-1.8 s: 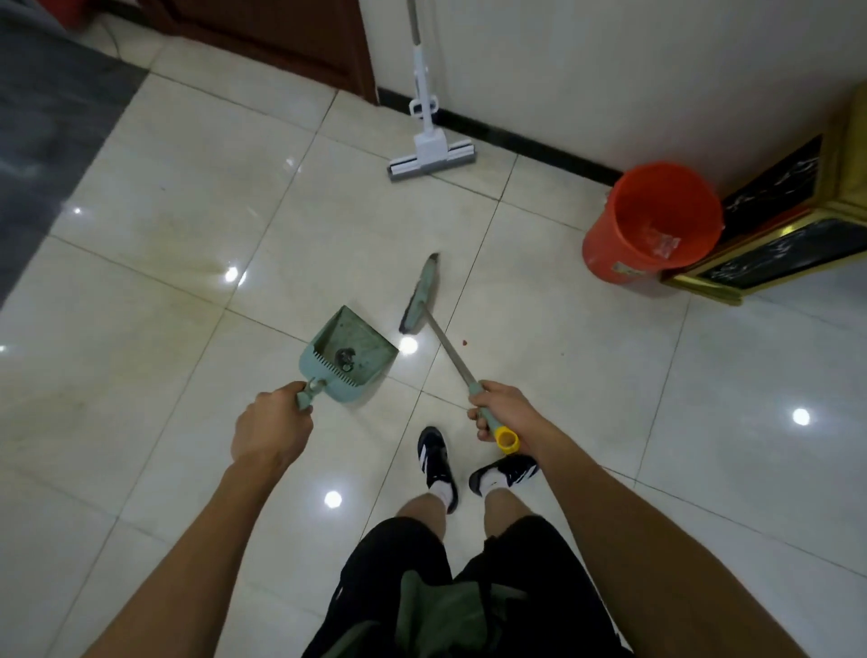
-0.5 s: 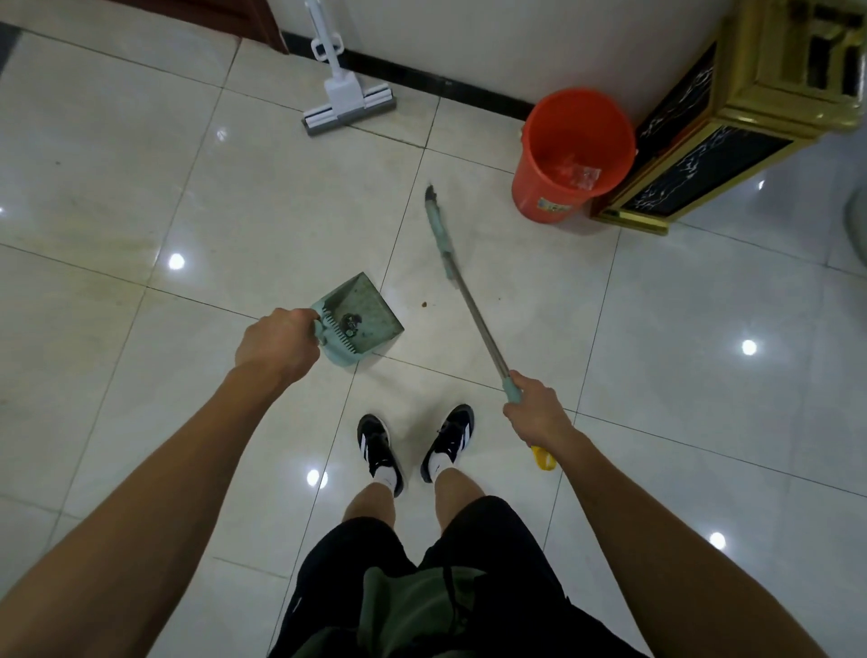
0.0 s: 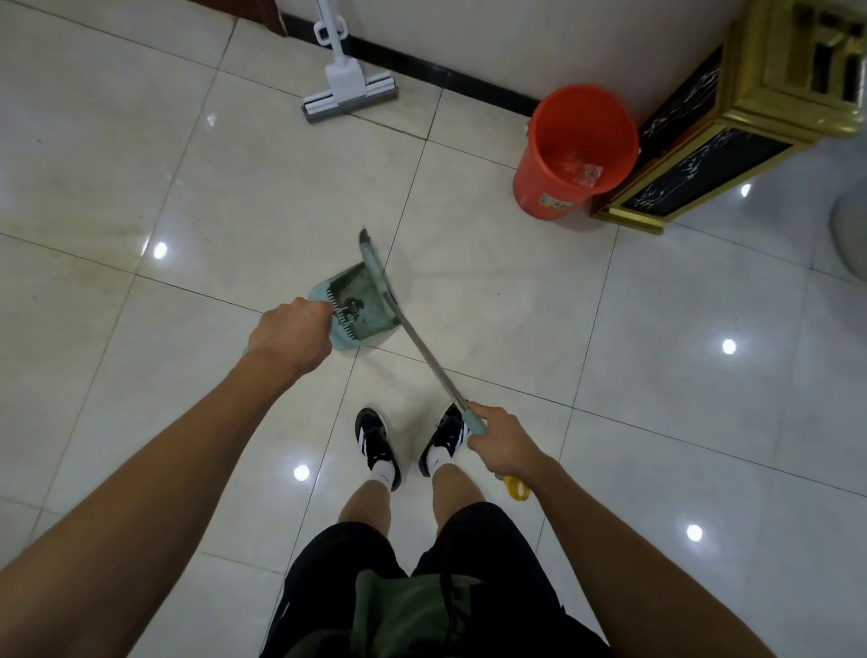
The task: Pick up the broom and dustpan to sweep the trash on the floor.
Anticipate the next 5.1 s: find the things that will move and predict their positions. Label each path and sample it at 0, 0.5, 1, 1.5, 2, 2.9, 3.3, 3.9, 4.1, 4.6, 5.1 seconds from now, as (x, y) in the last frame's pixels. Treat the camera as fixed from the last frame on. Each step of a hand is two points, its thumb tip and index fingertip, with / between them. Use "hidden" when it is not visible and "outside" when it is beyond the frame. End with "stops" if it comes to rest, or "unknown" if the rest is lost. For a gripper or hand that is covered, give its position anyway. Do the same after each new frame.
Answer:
green broom with yellow handle tip: (420, 346) (423, 338) (382, 356) (502, 349) (606, 327) (448, 331) (375, 345) (365, 344) (372, 339) (382, 340) (369, 384)
green long-handled dustpan: (352, 307) (312, 326) (295, 334) (358, 285) (581, 60) (330, 242) (235, 366) (254, 372) (252, 366) (268, 364) (272, 373)
left hand: (317, 329)/(320, 323) (266, 344)/(272, 337) (253, 346)/(257, 341) (303, 271)/(298, 276) (458, 38)/(446, 38) (246, 266)/(239, 283) (172, 401)/(172, 412) (195, 402)/(198, 409) (202, 399)/(202, 410) (218, 396)/(217, 407) (222, 394)/(223, 402)
right hand: (475, 437)/(468, 402) (466, 434)/(465, 395) (434, 447)/(428, 413) (506, 434)/(505, 415) (591, 387)/(588, 386) (470, 391)/(464, 387) (402, 412)/(398, 401) (395, 402)/(391, 403) (404, 404)/(411, 403) (414, 408)/(413, 389) (403, 453)/(405, 428)

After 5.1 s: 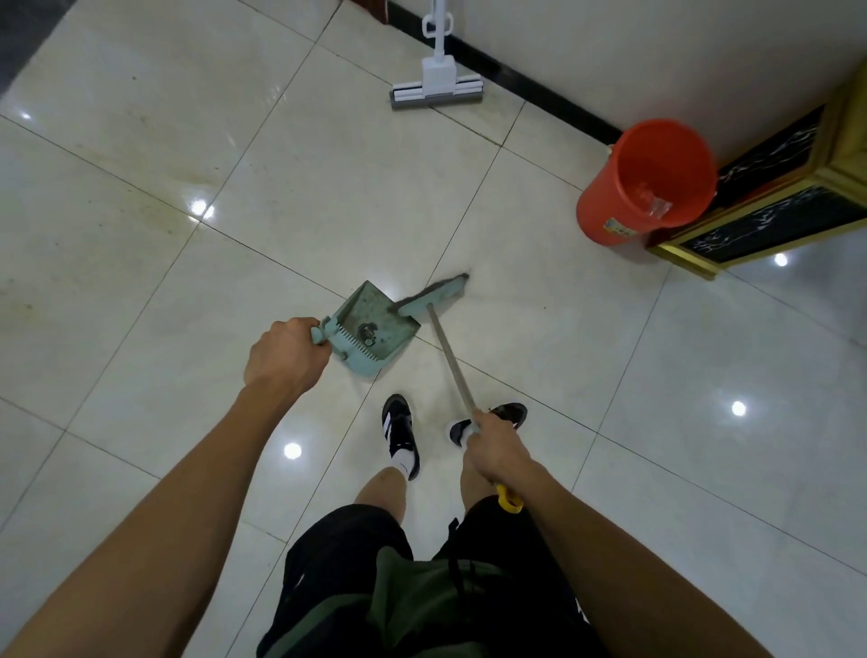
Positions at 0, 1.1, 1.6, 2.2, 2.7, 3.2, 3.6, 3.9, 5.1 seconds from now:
green broom with yellow handle tip: (451, 361) (438, 376) (468, 355) (639, 356) (745, 356) (773, 372) (777, 361) (776, 356) (643, 165)
green long-handled dustpan: (368, 330) (348, 354) (364, 323) (585, 205) outside outside outside outside (577, 77)
left hand: (321, 340)/(319, 349) (285, 365)/(285, 371) (311, 325)/(309, 336) (500, 171)/(483, 189) (828, 66)/(804, 68) outside (853, 204)/(853, 210) outside/(857, 155) (531, 99)/(521, 109)
right hand: (478, 433)/(477, 411) (474, 454)/(468, 434) (503, 442)/(495, 419) (635, 430)/(620, 419) (722, 421)/(708, 414) (744, 429)/(748, 427) (748, 418)/(745, 412) (750, 412)/(744, 409) (661, 237)/(661, 231)

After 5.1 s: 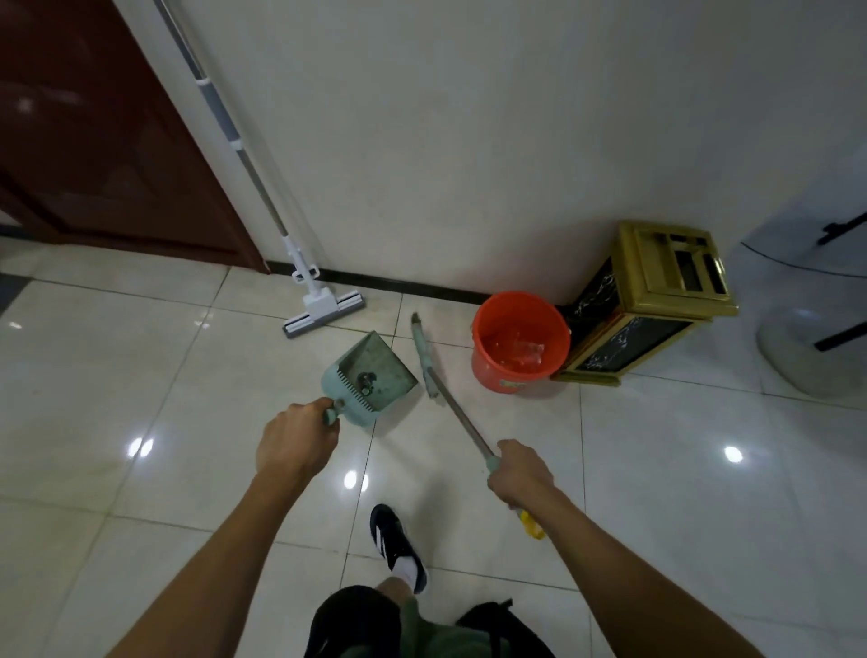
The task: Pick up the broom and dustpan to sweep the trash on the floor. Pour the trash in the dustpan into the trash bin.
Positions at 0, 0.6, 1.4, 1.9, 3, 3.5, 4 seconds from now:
green broom with yellow handle tip: (458, 411) (438, 338) (435, 252) (411, 238) (408, 250) (408, 257) (400, 252)
green long-handled dustpan: (368, 379) (379, 335) (409, 310) (416, 300) (422, 298) (423, 301) (423, 311)
left hand: (333, 413)/(331, 417) (353, 323)/(354, 323) (390, 233)/(393, 232) (393, 212)/(395, 213) (391, 221)/(410, 216) (392, 223)/(411, 219) (385, 213)/(403, 211)
right hand: (494, 476)/(497, 461) (446, 338)/(448, 341) (430, 204)/(431, 206) (400, 180)/(397, 199) (409, 183)/(402, 201) (436, 236)/(429, 239) (457, 265)/(450, 269)

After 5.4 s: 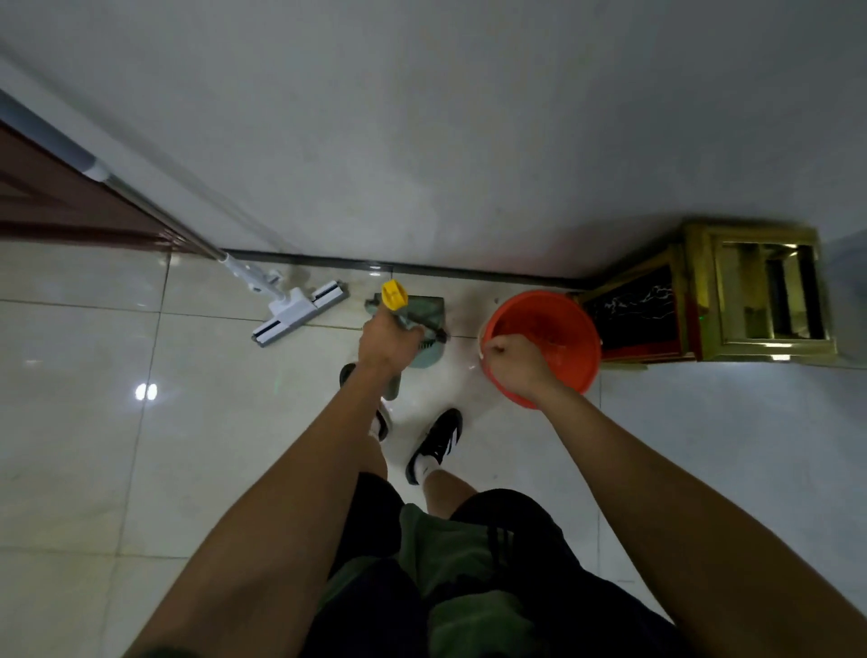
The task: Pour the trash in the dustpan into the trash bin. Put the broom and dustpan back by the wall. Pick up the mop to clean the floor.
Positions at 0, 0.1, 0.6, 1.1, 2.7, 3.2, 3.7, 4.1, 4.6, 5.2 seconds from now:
white sponge mop with metal pole: (57, 140) (57, 140) (57, 140) (57, 140) (260, 433) (323, 516) (343, 514) (362, 499) (357, 505) (294, 590)
left hand: (421, 328)/(406, 316) (415, 334)/(400, 320) (208, 291)/(197, 262) outside (253, 507)/(226, 461) (339, 600)/(311, 528) (333, 524)/(324, 504) (361, 489)/(351, 479) (353, 496)/(341, 494) (276, 601)/(263, 596)
right hand: (494, 355)/(484, 370) (496, 336)/(485, 346) (344, 206)/(336, 208) (114, 158)/(120, 162) unknown

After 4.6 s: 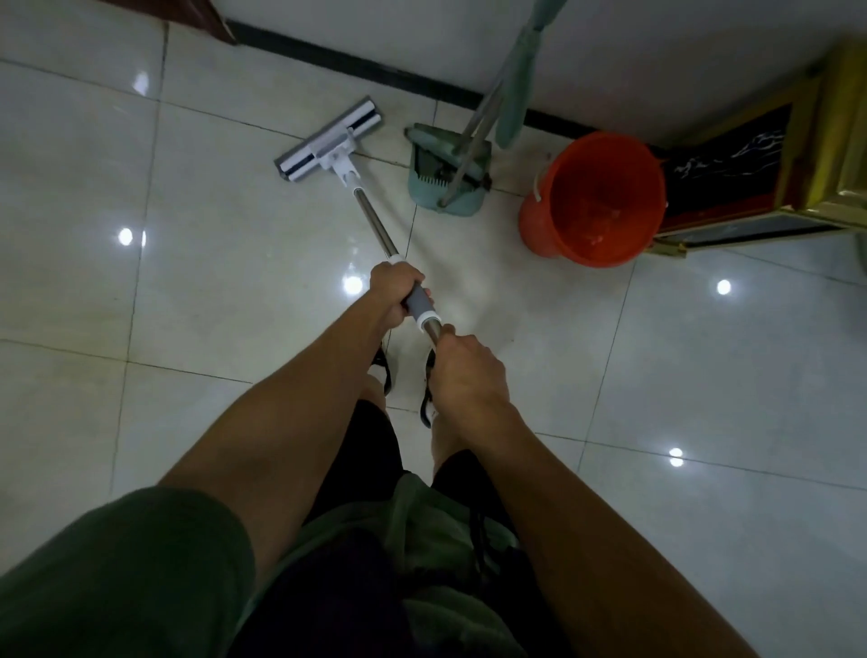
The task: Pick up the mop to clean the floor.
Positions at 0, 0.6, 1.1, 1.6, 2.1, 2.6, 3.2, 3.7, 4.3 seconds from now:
white sponge mop with metal pole: (417, 301) (352, 369) (213, 540) outside outside outside outside outside outside
left hand: (422, 284)/(412, 277) (345, 363)/(329, 357) (184, 554)/(176, 555) outside outside outside outside outside outside
right hand: (443, 360)/(447, 339) (403, 436)/(399, 416) (239, 626)/(232, 608) outside outside outside outside outside outside

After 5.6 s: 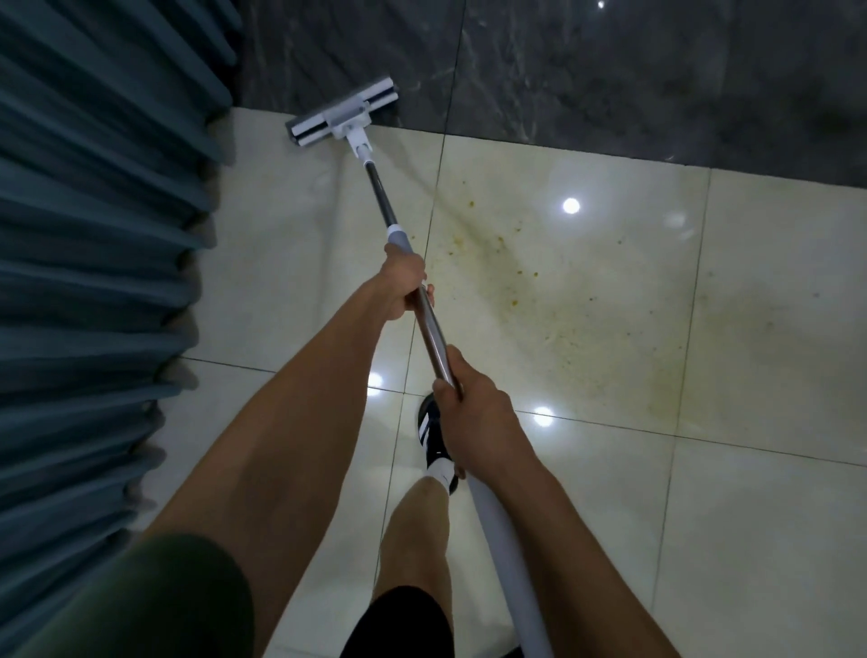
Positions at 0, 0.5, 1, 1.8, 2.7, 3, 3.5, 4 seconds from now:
white sponge mop with metal pole: (408, 265) (541, 507) (622, 652) (555, 308) (648, 639) outside (654, 601) (620, 380)
left hand: (417, 265)/(421, 266) (537, 483)/(520, 461) (607, 609)/(584, 568) (547, 315)/(542, 298) (627, 592)/(611, 565) outside/(635, 648) (641, 583)/(610, 529) (626, 391)/(598, 352)
right hand: (440, 374)/(447, 340) outside/(587, 639) outside (584, 437)/(590, 402) outside outside outside (634, 523)/(655, 475)

